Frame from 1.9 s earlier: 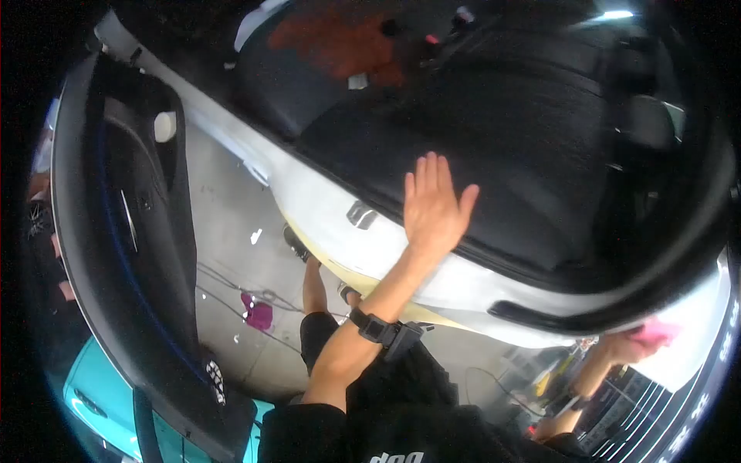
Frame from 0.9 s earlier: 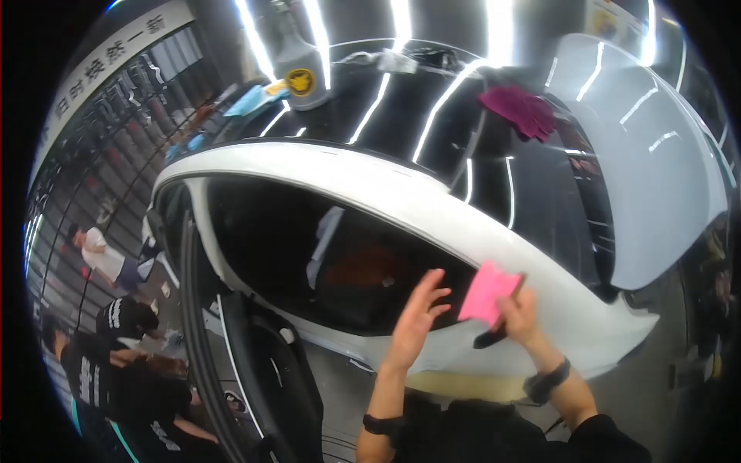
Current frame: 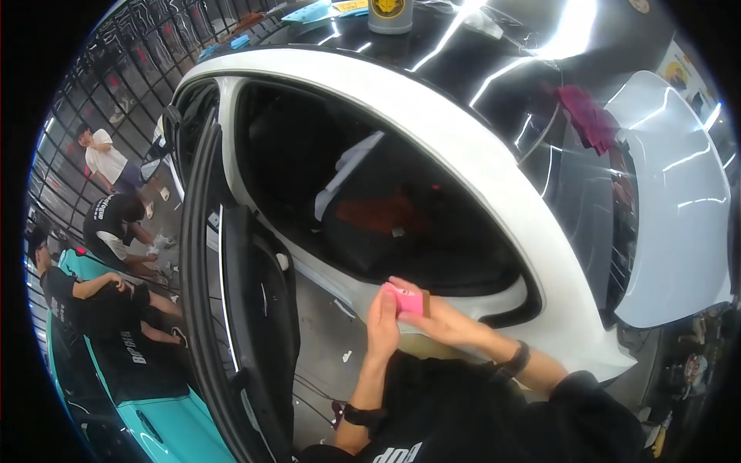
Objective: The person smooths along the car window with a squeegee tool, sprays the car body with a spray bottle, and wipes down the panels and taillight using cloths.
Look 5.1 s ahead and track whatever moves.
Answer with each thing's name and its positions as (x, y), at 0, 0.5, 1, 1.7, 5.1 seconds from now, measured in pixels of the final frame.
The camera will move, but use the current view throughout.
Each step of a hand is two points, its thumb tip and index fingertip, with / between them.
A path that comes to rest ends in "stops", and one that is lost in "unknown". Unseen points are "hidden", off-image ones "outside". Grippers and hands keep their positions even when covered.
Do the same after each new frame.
pink squeegee: (409, 301) (502, 291) (473, 342) (400, 359) (169, 158)
white rear car door: (241, 307) (251, 337) (250, 373) (205, 336) (176, 292)
left hand: (386, 290)/(404, 288) outside outside outside (128, 432)/(132, 426)
right hand: (402, 313)/(395, 278) (496, 289)/(490, 271) (472, 352)/(461, 339) (399, 365)/(395, 351) (172, 156)/(170, 155)

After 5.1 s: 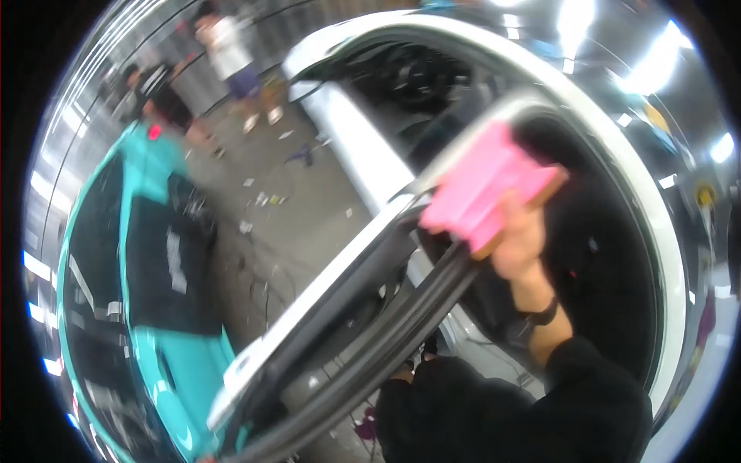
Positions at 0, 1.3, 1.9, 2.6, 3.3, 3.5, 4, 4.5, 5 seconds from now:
pink squeegee: (492, 189) outside outside outside (326, 319) (357, 271) (424, 190) (480, 334) (482, 307)
white rear car door: (330, 313) (373, 357) (427, 381) (438, 357) (438, 357) (438, 357) (419, 355) (448, 334) (487, 330)
left hand: outside/(201, 455) outside outside (282, 456)/(291, 453) (320, 318)/(345, 314) (348, 271)/(370, 276) (425, 186)/(433, 199) (482, 335)/(482, 333) (506, 301)/(499, 296)
right hand: (510, 198)/(489, 179) outside outside outside (318, 324)/(337, 315) (344, 274)/(366, 271) (573, 430)/(572, 432) (622, 350)/(611, 365) (641, 275)/(641, 286)

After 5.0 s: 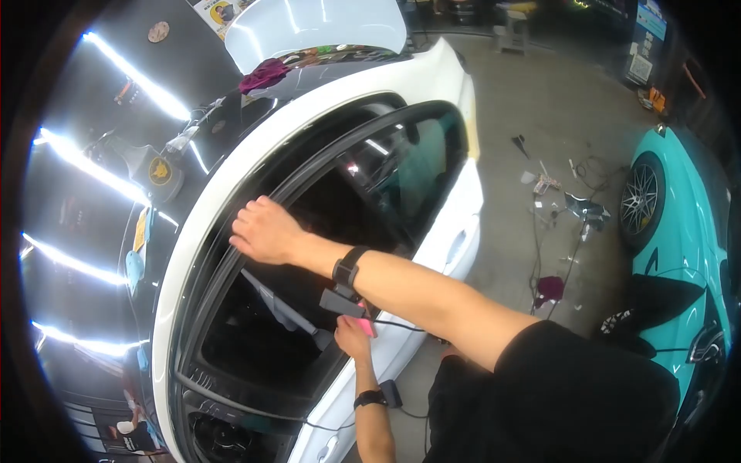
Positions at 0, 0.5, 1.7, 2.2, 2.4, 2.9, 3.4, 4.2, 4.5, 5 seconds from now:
pink squeegee: (365, 326) (344, 314) (330, 316) (417, 307) (453, 288) (279, 267) (246, 237) (306, 337) (330, 370) (278, 334)
white rear car door: (388, 295) (363, 320) stops
purple microfiber cloth: (264, 76) (264, 76) (271, 3) (318, 125) (286, 188) (257, 241) (254, 259) (305, 361) (292, 328) (212, 323)
left hand: (347, 311)/(348, 316) (331, 309)/(335, 316) (313, 316)/(324, 316) (399, 304)/(403, 293) (434, 284)/(443, 276) (272, 276)/(275, 268) (261, 258)/(240, 258) (363, 339)/(350, 327) (335, 378)/(321, 375) (282, 341)/(270, 337)
right hand: (236, 242)/(245, 232) (290, 106)/(285, 99) outside (229, 32)/(227, 16) (226, 111)/(215, 102) (250, 136)/(235, 136) (279, 147)/(278, 147) (296, 351)/(287, 347) (288, 247)/(286, 262) (177, 283)/(168, 252)

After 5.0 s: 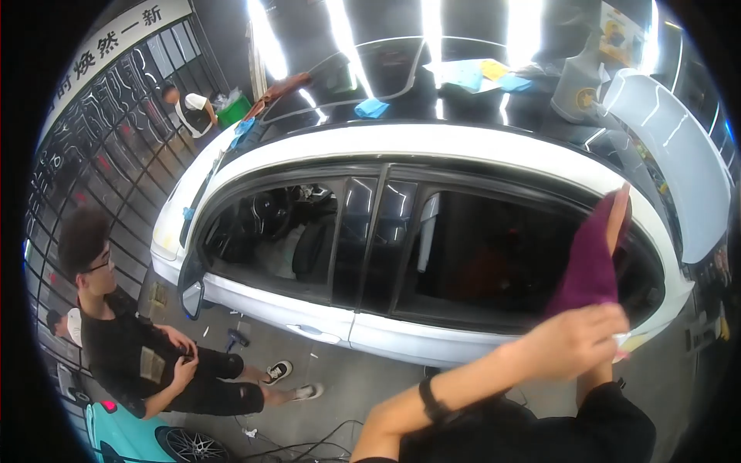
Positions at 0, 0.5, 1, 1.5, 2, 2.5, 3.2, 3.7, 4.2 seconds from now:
pink squeegee: (621, 350) (524, 222) (506, 246) (396, 207) (558, 243) (357, 189) (425, 216) (381, 219) hidden
purple microfiber cloth: (591, 264) (535, 199) (480, 194) (377, 164) (507, 207) (379, 160) (373, 215) (372, 226) (475, 213)
left hand: (607, 350)/(607, 338) (518, 216)/(516, 213) (496, 244)/(496, 236) (374, 203)/(380, 195) (552, 247)/(549, 239) (339, 178)/(349, 178) (365, 178)/(371, 157) (381, 176)/(384, 164) (453, 246)/(459, 236)
right hand: (593, 195)/(606, 172) (546, 182)/(551, 172) (478, 173)/(475, 153) (338, 162)/(339, 153) (494, 176)/(492, 158) (355, 154)/(352, 147) (416, 218)/(422, 209) (374, 224)/(377, 209) (453, 224)/(453, 206)

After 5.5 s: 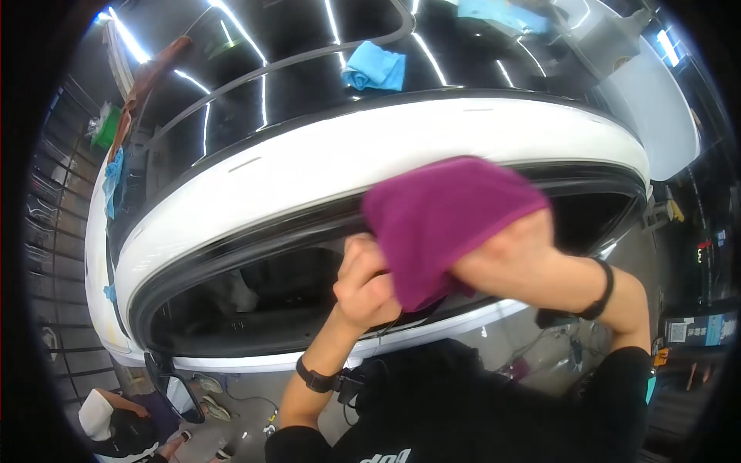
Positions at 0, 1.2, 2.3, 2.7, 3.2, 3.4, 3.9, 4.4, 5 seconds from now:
purple microfiber cloth: (446, 220) (459, 220) (425, 243) (216, 313) (224, 328) (171, 334) (173, 331) (144, 336) (136, 336)
left hand: (413, 266)/(418, 264) (377, 286)/(367, 283) (379, 269)/(366, 233) (364, 303)/(352, 272) (249, 337)/(248, 335) (253, 340)/(252, 340) (255, 344)/(255, 343) (159, 347)/(135, 336) (139, 346)/(129, 336)
right hand: (462, 235)/(451, 221) (465, 231)/(461, 216) (423, 253)/(403, 236) (238, 301)/(237, 299) (195, 287)/(194, 287) (150, 309)/(149, 307) (149, 314)/(144, 310) (148, 333)/(140, 326) (145, 343)/(143, 340)

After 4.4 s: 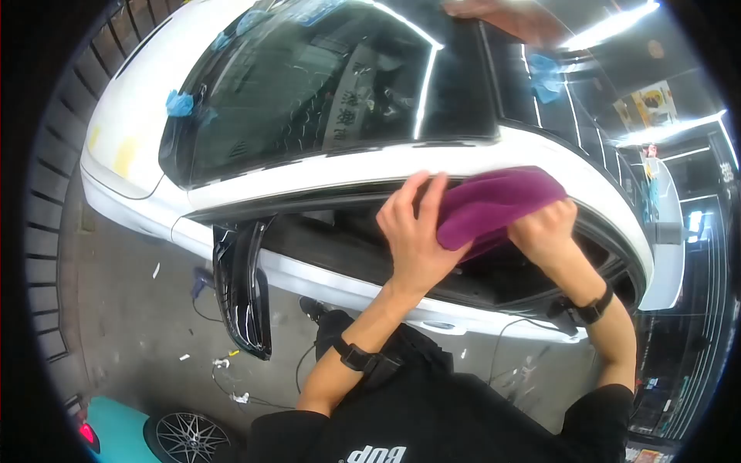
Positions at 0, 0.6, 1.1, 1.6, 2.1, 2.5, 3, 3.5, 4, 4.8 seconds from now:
pink squeegee: hidden hidden hidden hidden hidden hidden hidden (242, 177) (583, 225) (615, 210)
purple microfiber cloth: (498, 203) (454, 187) (223, 216) (197, 230) (303, 199) (589, 226) (407, 193) (221, 209) (259, 183) (333, 111)
left hand: (458, 223)/(436, 183) (415, 200)/(420, 174) (209, 216)/(209, 201) (184, 225)/(187, 218) (334, 210)/(315, 191) (564, 241)/(571, 230) (335, 194)/(329, 189) (201, 203)/(200, 208) (270, 165)/(255, 150) (373, 124)/(366, 79)
right hand: (510, 204)/(504, 189) (469, 207)/(466, 201) (234, 212)/(228, 206) (197, 222)/(195, 215) (328, 193)/(324, 182) (613, 223)/(609, 215) (447, 204)/(442, 198) (257, 182)/(234, 167) (578, 217)/(586, 203) (616, 195)/(624, 194)

